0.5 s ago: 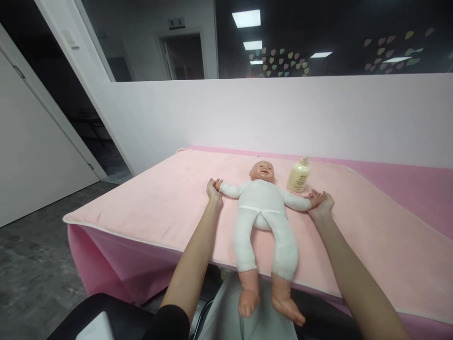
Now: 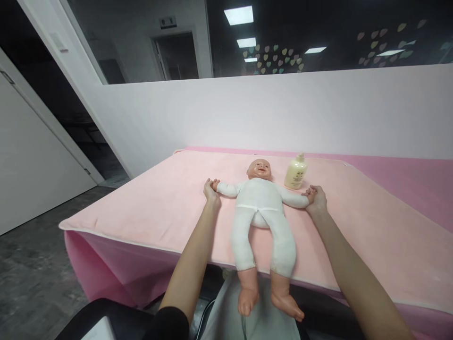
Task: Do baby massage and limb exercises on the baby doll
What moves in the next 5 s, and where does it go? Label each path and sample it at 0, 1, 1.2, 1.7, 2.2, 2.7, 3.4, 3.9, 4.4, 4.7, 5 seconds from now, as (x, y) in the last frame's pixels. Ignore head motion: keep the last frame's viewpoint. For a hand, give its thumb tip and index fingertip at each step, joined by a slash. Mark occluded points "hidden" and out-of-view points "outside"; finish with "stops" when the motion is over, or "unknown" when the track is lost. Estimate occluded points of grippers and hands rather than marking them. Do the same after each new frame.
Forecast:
right hand: (309, 187)/(313, 189) (318, 187)/(314, 189) (317, 189)/(315, 188) (313, 187)/(314, 188) (319, 188)/(314, 187) (315, 189)/(314, 188) (310, 188)/(313, 189) (314, 187)/(311, 185) (307, 187)/(308, 188) (316, 187)/(311, 184) (315, 185)/(310, 183)

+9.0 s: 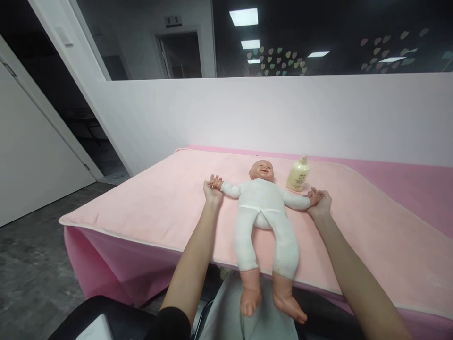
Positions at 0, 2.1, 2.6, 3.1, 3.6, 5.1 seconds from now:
left hand: (212, 180)/(212, 175) (216, 180)/(214, 175) (215, 176)/(215, 174) (218, 176)/(216, 177) (227, 179)/(215, 177) (217, 179)/(218, 183)

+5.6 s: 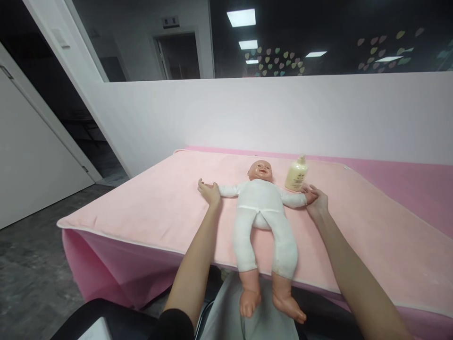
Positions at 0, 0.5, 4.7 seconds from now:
left hand: (214, 184)/(203, 179) (237, 189)/(242, 186) (239, 184)/(242, 184)
right hand: (310, 192)/(311, 187) (319, 200)/(323, 195) (268, 161)/(282, 161)

